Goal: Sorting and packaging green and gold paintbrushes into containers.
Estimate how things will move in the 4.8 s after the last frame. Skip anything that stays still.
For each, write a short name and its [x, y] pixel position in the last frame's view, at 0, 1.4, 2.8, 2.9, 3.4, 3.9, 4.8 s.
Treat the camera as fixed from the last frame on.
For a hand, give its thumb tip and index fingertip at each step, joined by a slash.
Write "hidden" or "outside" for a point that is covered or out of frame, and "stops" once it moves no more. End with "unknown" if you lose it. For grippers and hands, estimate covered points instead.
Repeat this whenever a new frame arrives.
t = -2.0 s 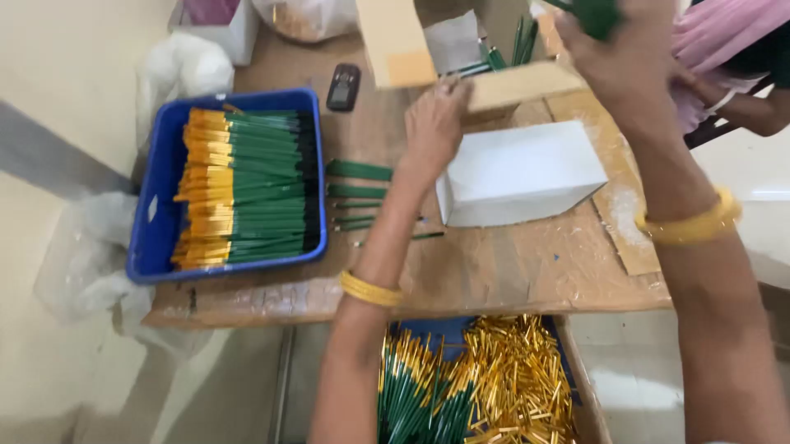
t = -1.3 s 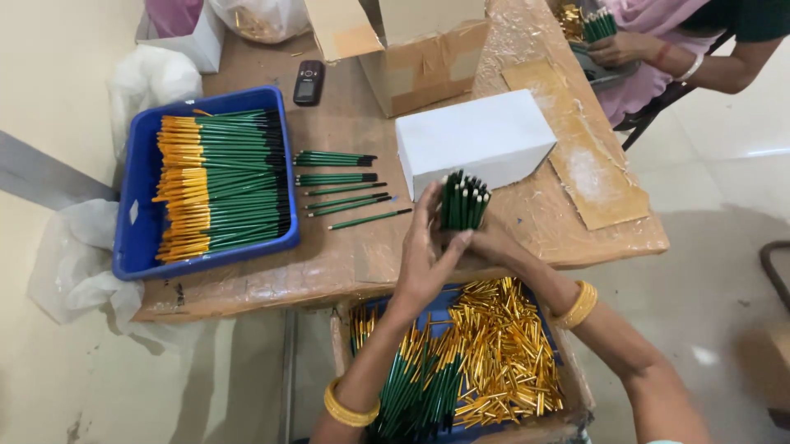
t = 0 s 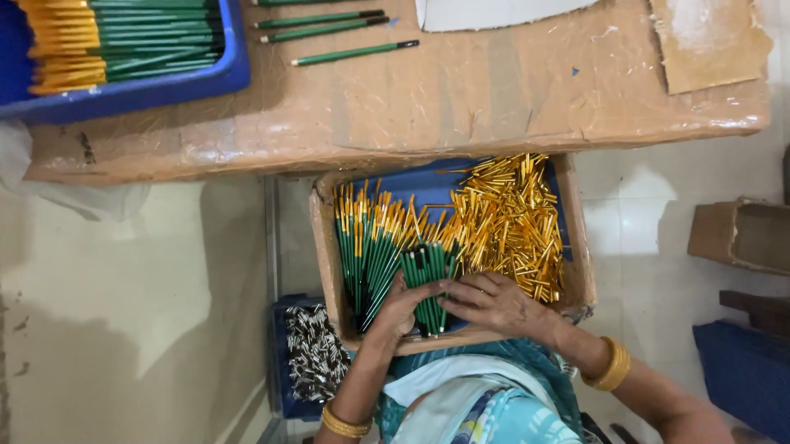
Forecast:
bundle of green brush handles: [428, 286] [428, 292] [432, 292] [436, 293] [435, 298] stops
left hand: [439, 285]/[438, 268] [441, 283]/[442, 270] [442, 284]/[444, 268] [449, 291]/[445, 270] [438, 301]/[455, 270] [438, 298]/[440, 275] [442, 306]/[455, 261]
right hand: [472, 312]/[445, 298] [466, 290]/[460, 290] [455, 297]/[454, 273] [452, 281]/[447, 271] [466, 315]/[445, 297] [468, 305]/[451, 295] [463, 308]/[453, 287]

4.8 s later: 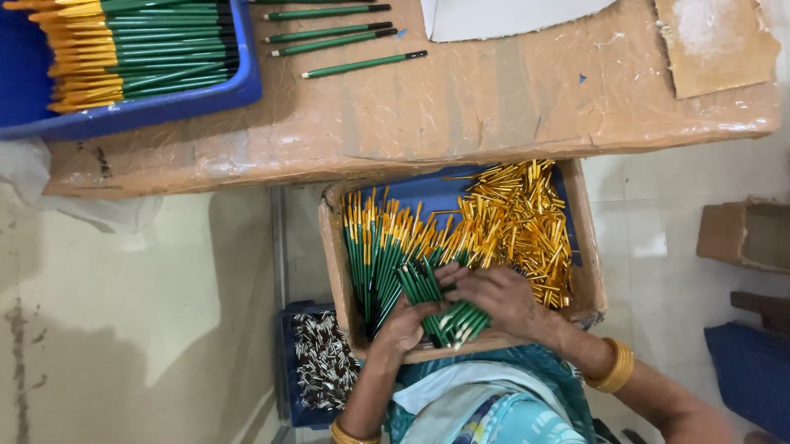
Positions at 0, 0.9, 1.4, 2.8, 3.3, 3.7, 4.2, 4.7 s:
bundle of green brush handles: [442, 306] [452, 301] [449, 293] [445, 316] [477, 278] [488, 262] [461, 247] [315, 9]
small bunch of green brush handles: [333, 32] [333, 32] [333, 32] [333, 32] [333, 32] [333, 32] [333, 32] outside
left hand: [445, 312]/[457, 267] [442, 312]/[452, 268] [449, 311]/[450, 286] [446, 307]/[460, 270] [451, 310]/[461, 274] [459, 300]/[467, 270] [421, 244]/[470, 237] [425, 264]/[445, 246]
right hand: [466, 313]/[455, 293] [482, 303]/[464, 280] [451, 292]/[448, 278] [462, 324]/[443, 301] [450, 299]/[455, 277] [466, 270]/[469, 251] [444, 246]/[442, 206] [340, 42]/outside

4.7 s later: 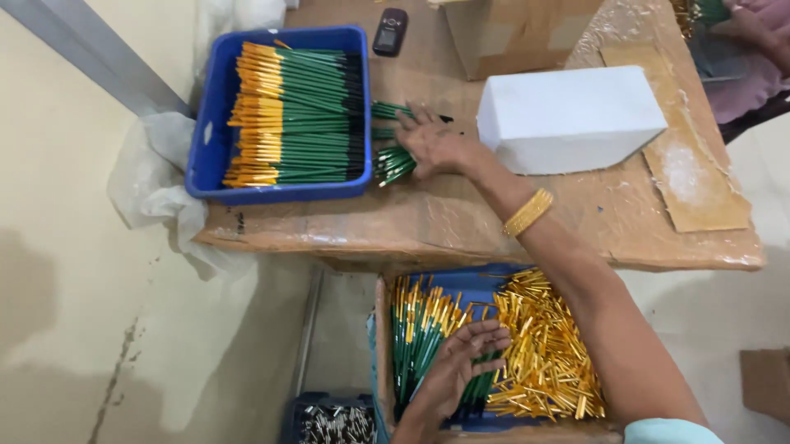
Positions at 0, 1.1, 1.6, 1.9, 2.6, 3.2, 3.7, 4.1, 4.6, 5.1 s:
bundle of green brush handles: [405, 158] [504, 178] [562, 172] [502, 198] [561, 200] [552, 198] [556, 207] [557, 213] [531, 183] [610, 291]
left hand: [479, 337]/[494, 326] [522, 256]/[477, 211] [568, 233]/[532, 178] [526, 244]/[487, 187] [611, 230]/[606, 193] [598, 200]/[573, 150] [618, 217]/[597, 151] [608, 226]/[601, 154] [585, 196]/[575, 164] [623, 284]/[630, 258]
right hand: [418, 177]/[396, 132] [484, 186]/[478, 128] [543, 175]/[568, 119] [482, 211]/[501, 167] [544, 211]/[548, 171] [564, 252]/[564, 212] [549, 279]/[546, 237] [520, 242]/[515, 195] [519, 238]/[515, 184] [583, 346]/[589, 339]

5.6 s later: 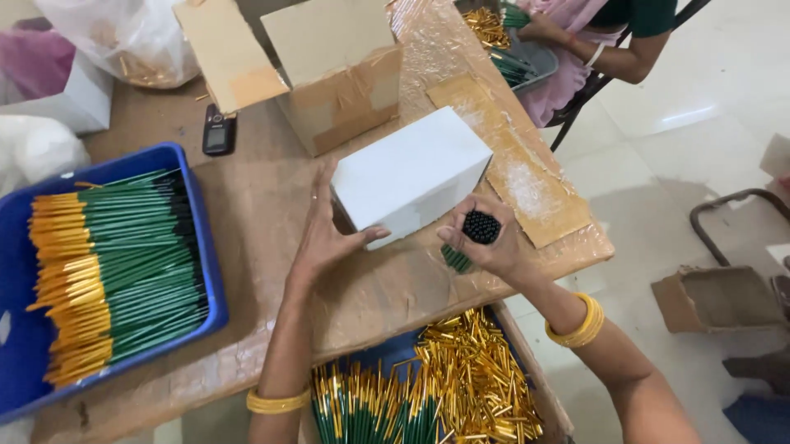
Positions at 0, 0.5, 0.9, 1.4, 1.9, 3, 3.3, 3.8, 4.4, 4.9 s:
bundle of green brush handles: [470, 239] [485, 219] [478, 187] [410, 148] [405, 152] [463, 127] [531, 110] [540, 122] [467, 128] [514, 120]
white cardboard box: [410, 175] [396, 158] [235, 120] [186, 139] [201, 146] [353, 137] [377, 151] [383, 166] [358, 141] [394, 174]
left hand: [385, 235]/[327, 159] [367, 227]/[310, 169] [273, 226]/[219, 222] [179, 241]/[189, 201] [183, 241]/[188, 203] [277, 199]/[267, 172] [325, 195]/[296, 165] [349, 207]/[309, 171] [285, 199]/[276, 177] [373, 232]/[333, 177]
right hand: [441, 231]/[460, 231] [462, 203]/[478, 205] [467, 164]/[482, 167] [390, 125]/[409, 125] [382, 132]/[399, 133] [459, 77]/[470, 87] [534, 59]/[544, 72] [552, 77]/[558, 86] [465, 87]/[477, 93] [502, 96]/[515, 100]

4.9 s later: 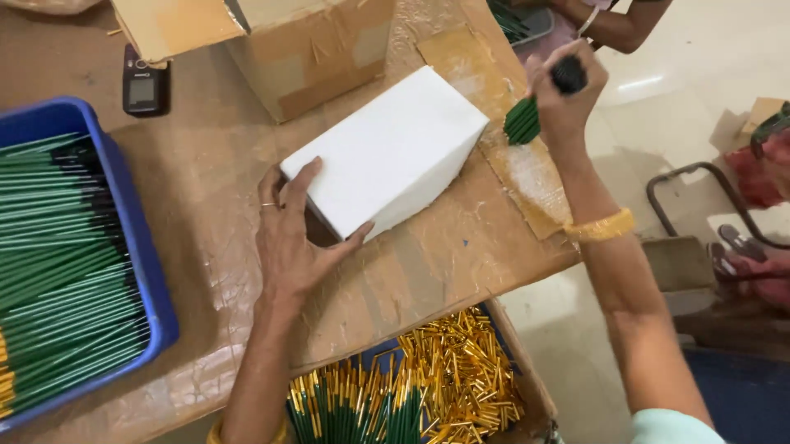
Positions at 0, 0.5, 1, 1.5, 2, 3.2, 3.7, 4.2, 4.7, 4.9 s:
bundle of green brush handles: [544, 99] [538, 120] [562, 232] outside outside outside outside outside outside outside
white cardboard box: [385, 153] [387, 161] [376, 180] stops
gold-tipped green paintbrush: hidden hidden hidden hidden hidden [415, 411] [402, 399] hidden hidden hidden
left hand: [368, 235]/[316, 165] [370, 238]/[315, 168] [432, 353]/[426, 337] outside outside outside outside outside outside outside
right hand: [534, 65]/[550, 73] [523, 72]/[539, 81] [566, 189]/[578, 193] outside [407, 351]/[399, 343] [423, 378]/[420, 385] [400, 374]/[405, 385] [393, 353]/[394, 345] [410, 389]/[411, 390] [407, 395]/[410, 400]

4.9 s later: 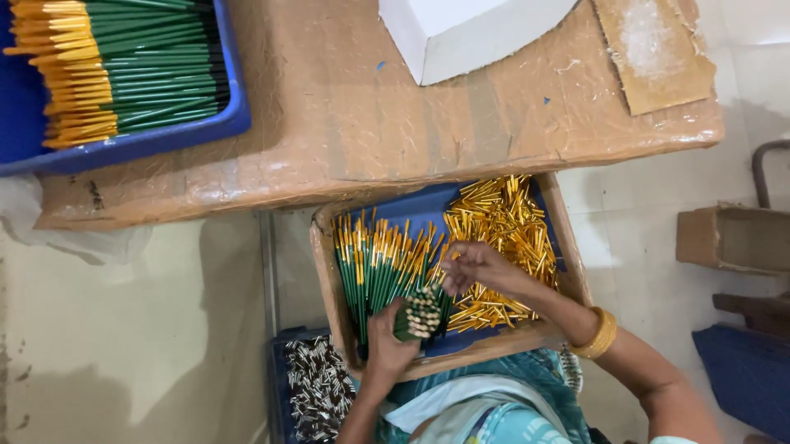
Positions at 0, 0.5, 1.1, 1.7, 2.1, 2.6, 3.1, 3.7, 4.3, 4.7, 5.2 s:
bundle of green brush handles: [417, 316] [373, 310] [386, 292] [422, 309] [379, 313] [383, 295] [400, 316] [381, 293] [393, 285] [395, 285] [427, 317]
gold-tipped green paintbrush: hidden hidden [465, 223] [451, 260] hidden hidden hidden hidden hidden hidden hidden
gold-tipped green paintbrush: hidden hidden hidden hidden hidden hidden hidden hidden [475, 217] [445, 251] [455, 274]
left hand: [423, 322]/[416, 301] [397, 323]/[390, 316] [417, 298]/[416, 292] [429, 308]/[430, 294] [404, 323]/[395, 321] [412, 302]/[409, 295] [412, 323]/[400, 305] [412, 300]/[406, 288] [421, 291]/[416, 284] [419, 293]/[419, 285] [438, 318]/[436, 304]
right hand: [446, 258]/[447, 264] [453, 209]/[463, 219] [463, 224]/[457, 224] [455, 249]/[453, 253] [443, 219]/[440, 208] [444, 239]/[439, 245] [438, 239]/[461, 244] [450, 211]/[447, 197] [464, 214]/[462, 209] [462, 229]/[454, 235] [459, 265]/[458, 269]

